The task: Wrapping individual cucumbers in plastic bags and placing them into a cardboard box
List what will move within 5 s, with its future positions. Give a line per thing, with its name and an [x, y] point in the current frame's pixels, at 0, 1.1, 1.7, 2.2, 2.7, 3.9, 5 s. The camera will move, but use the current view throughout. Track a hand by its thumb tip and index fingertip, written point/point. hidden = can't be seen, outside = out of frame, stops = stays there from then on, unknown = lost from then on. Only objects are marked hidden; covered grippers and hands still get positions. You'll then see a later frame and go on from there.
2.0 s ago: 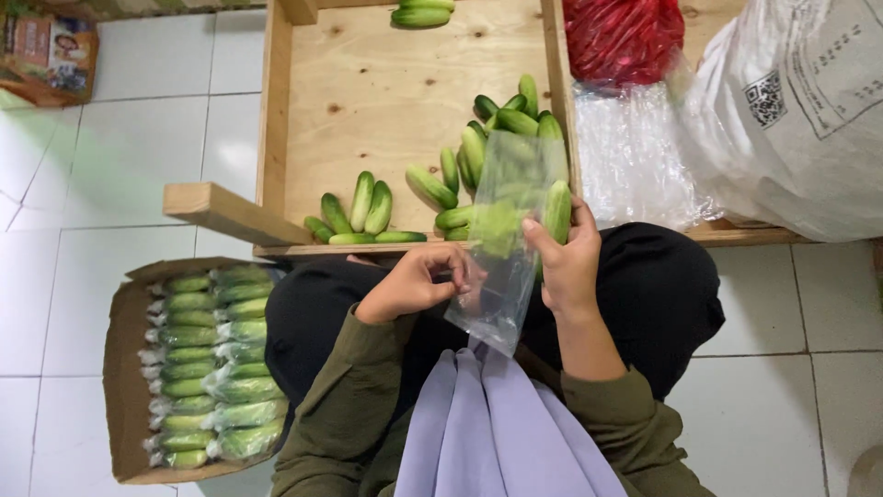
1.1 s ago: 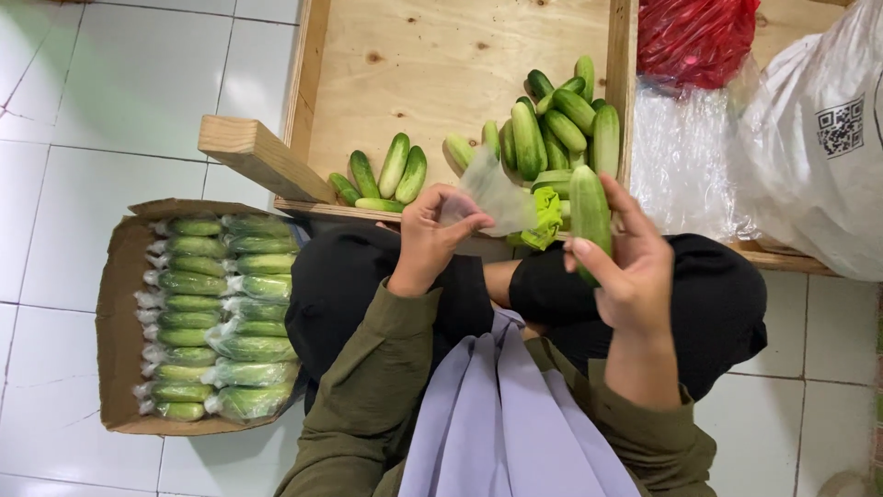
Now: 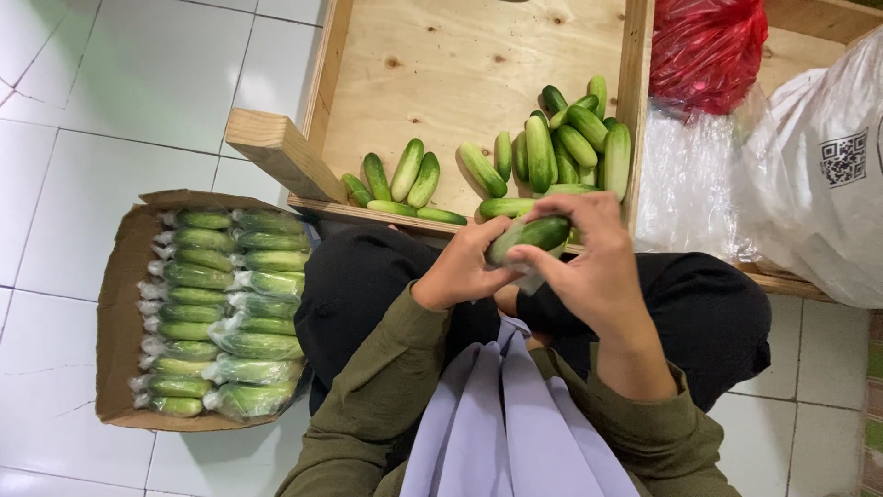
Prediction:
green cucumber: [528, 239] [516, 238] [478, 231] [505, 237] [515, 251] [500, 225] [488, 230]
clear plastic bag: [521, 255] [553, 224] [485, 176] [546, 193] [565, 229] [480, 171] [457, 179]
left hand: [530, 266]/[523, 241] [536, 254]/[526, 235] [495, 210]/[497, 210] [533, 247]/[521, 242] [533, 261]/[517, 260] [493, 199]/[503, 194] [479, 209]/[487, 180]
right hand: [510, 247]/[535, 205] [632, 202]/[604, 197] [524, 259]/[523, 258] [519, 250]/[519, 222] [658, 172]/[644, 174] [525, 235]/[530, 223] [506, 250]/[512, 227]

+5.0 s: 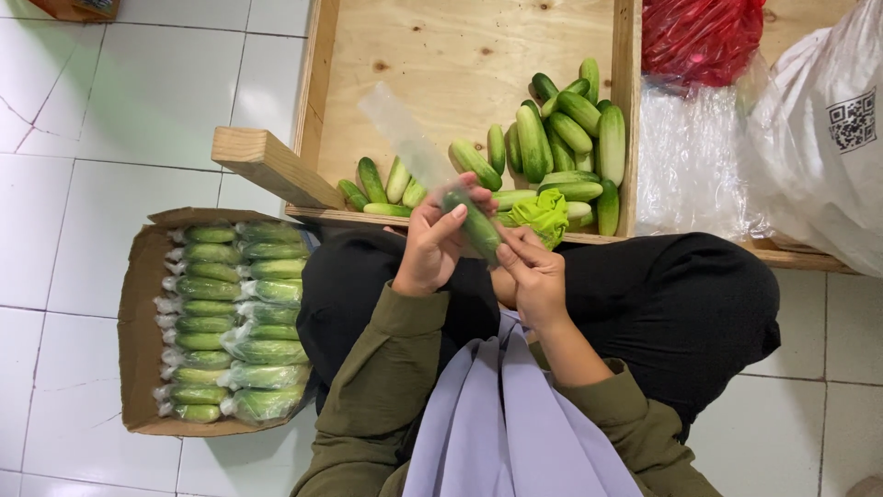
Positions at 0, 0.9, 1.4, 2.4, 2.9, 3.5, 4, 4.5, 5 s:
green cucumber: [473, 225] [476, 289] [472, 302] [473, 301] hidden hidden [534, 255] [516, 223] [509, 220]
clear plastic bag: [439, 177] [511, 223] [524, 243] [531, 244] [537, 255] [536, 225] [532, 251] [511, 221] [503, 219]
left hand: [461, 205]/[469, 176] [517, 236]/[508, 263] [529, 260]/[506, 283] [531, 259]/[507, 285] [540, 269]/[539, 274] [514, 235]/[520, 228] [493, 214]/[492, 207] [465, 200]/[464, 204] [472, 203]/[468, 208]
right hand: [493, 244]/[498, 221] [492, 242]/[492, 246] [555, 201]/[563, 211] [621, 176]/[592, 165] [578, 224]/[578, 232] [580, 221]/[586, 210] [523, 210]/[527, 202] [471, 238]/[476, 233] [475, 237]/[483, 231]

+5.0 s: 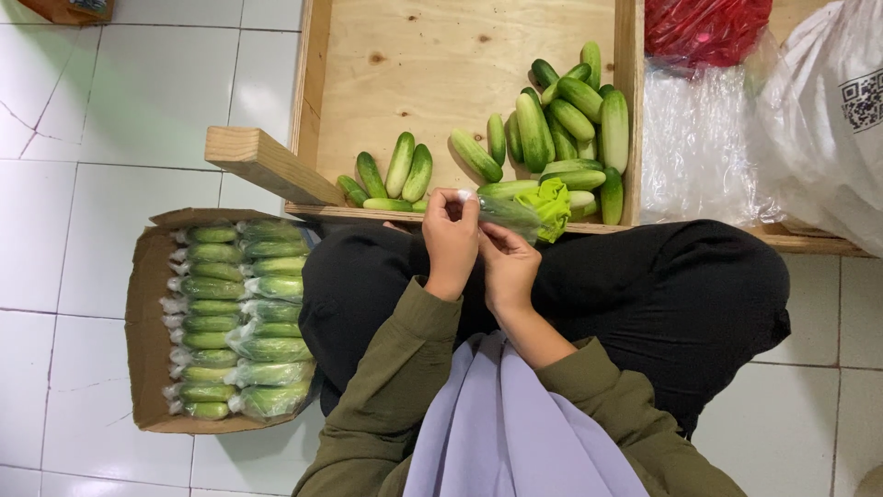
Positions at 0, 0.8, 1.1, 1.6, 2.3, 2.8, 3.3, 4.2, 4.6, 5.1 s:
green cucumber: [508, 213] [511, 214] [511, 227] [510, 249] [507, 254] [509, 255] [492, 251] [511, 249] [506, 265] [502, 236]
clear plastic bag: [502, 211] [499, 207] [488, 202] [509, 241] [507, 245] [509, 246] [495, 239] [514, 236] [514, 255] [500, 231]
left hand: [470, 196]/[466, 202] [492, 202]/[484, 198] [493, 202]/[487, 199] [513, 219]/[506, 215] [510, 226]/[505, 220] [512, 227]/[509, 221] [497, 211]/[497, 209] [517, 226]/[522, 215] [533, 232]/[532, 216] [483, 187]/[471, 177]
right hand: [475, 230]/[482, 224] [496, 221]/[496, 215] [495, 216]/[493, 218] [514, 212]/[518, 210] [512, 219]/[507, 199] [515, 216]/[514, 214] [508, 215]/[508, 217] [523, 208]/[524, 215] [557, 196]/[552, 207] [525, 207]/[489, 215]

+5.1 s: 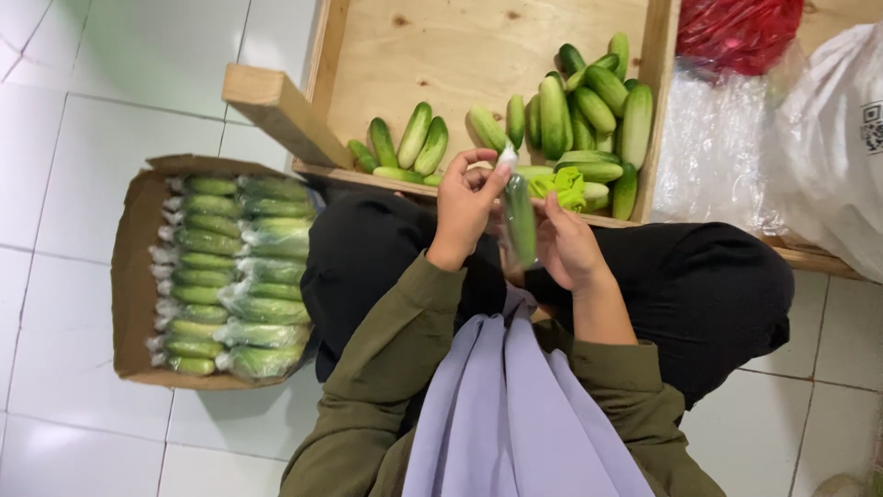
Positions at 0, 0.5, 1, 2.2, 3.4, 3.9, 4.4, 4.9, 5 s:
green cucumber: [520, 218] [462, 193] [266, 203] [256, 189] hidden hidden hidden hidden hidden
clear plastic bag: [519, 213] [458, 187] [260, 202] [252, 189] hidden hidden hidden hidden hidden
lime green cloth: [560, 189] [560, 189] [560, 189] [560, 189] [563, 194] [568, 209] [541, 230] stops
left hand: [507, 166]/[494, 155] [416, 153]/[413, 148] [294, 222]/[274, 220] [296, 245]/[277, 219] [534, 203]/[546, 174] [545, 219]/[550, 209] [537, 222]/[548, 203] [563, 189]/[580, 161] [567, 189]/[579, 155]
right hand: [549, 190]/[509, 196] [490, 206]/[474, 180] [288, 213]/[274, 187] [286, 213]/[292, 209] [529, 226]/[527, 220] [550, 227]/[574, 191] [535, 238]/[548, 218] stops

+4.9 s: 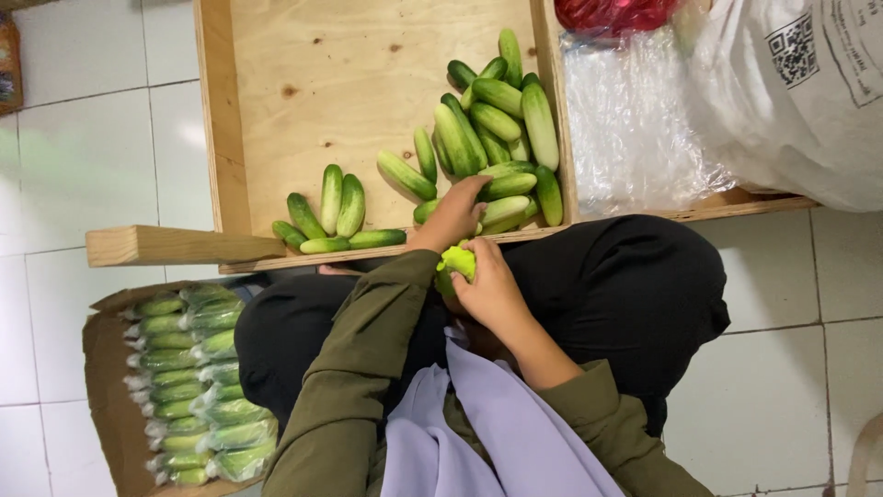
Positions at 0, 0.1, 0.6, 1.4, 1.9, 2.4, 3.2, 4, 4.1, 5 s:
lime green cloth: [455, 265] [458, 266] [460, 264] [444, 280] [441, 278] [459, 266] [450, 245] [437, 251] [454, 241] [421, 265]
green cucumber with pale tip: [508, 186] [508, 186] [502, 188] [438, 234] [444, 268] [450, 300] [440, 290] [431, 288] [436, 288] [415, 257]
left hand: [485, 208]/[492, 177] [490, 207]/[491, 170] [487, 206]/[481, 186] [446, 242]/[444, 222] [409, 250]/[455, 236] [445, 267]/[453, 252] [437, 254]/[451, 239] [422, 240]/[438, 240] [434, 245]/[449, 242] [412, 245]/[427, 223]
right hand: [454, 275]/[464, 248] [454, 275]/[463, 249] [455, 272]/[462, 247] [456, 279]/[465, 293] [427, 270]/[447, 228] [456, 237]/[462, 222] [443, 230]/[447, 208] [426, 245]/[448, 210] [443, 232]/[456, 216] [410, 269]/[436, 225]

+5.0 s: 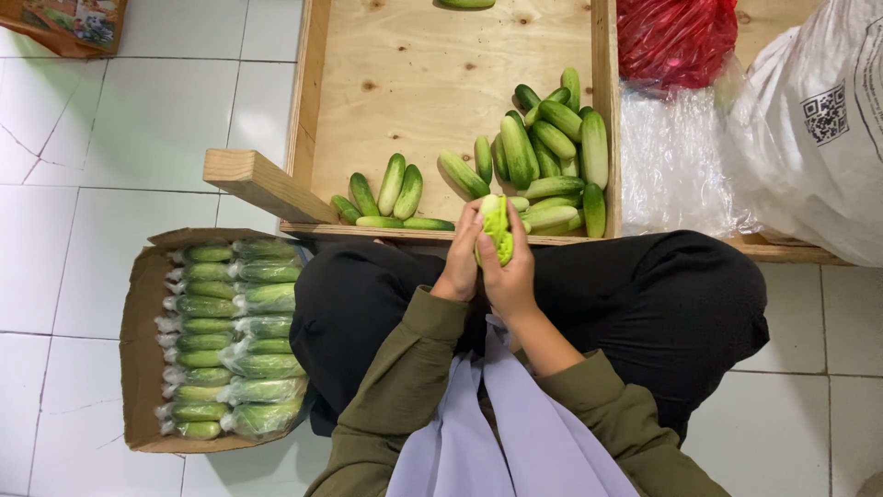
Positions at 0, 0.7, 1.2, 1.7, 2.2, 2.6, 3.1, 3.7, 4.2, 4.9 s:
lime green cloth: [497, 232] [560, 217] [499, 231] [503, 229] [485, 236] [516, 219] [480, 240] [491, 244] [499, 232] [477, 256]
green cucumber with pale tip: [487, 228] [522, 251] [508, 257] [496, 262] [480, 225] [495, 260] [472, 224] [483, 227] [489, 261] [456, 237]
left hand: [482, 220]/[497, 204] [533, 235]/[532, 206] [488, 220]/[504, 209] [491, 222]/[498, 203] [473, 213]/[487, 199] [491, 224]/[504, 211] [462, 210]/[466, 201] [471, 204]/[472, 190] [483, 211]/[497, 213] [433, 211]/[445, 206]
right hand: [483, 237]/[511, 202] [566, 203]/[565, 204] [496, 224]/[505, 193] [506, 222]/[510, 201] [481, 236]/[497, 204] [520, 211]/[524, 208] [475, 243]/[488, 213] [487, 239]/[493, 219] [498, 220]/[500, 220] [470, 249]/[474, 238]

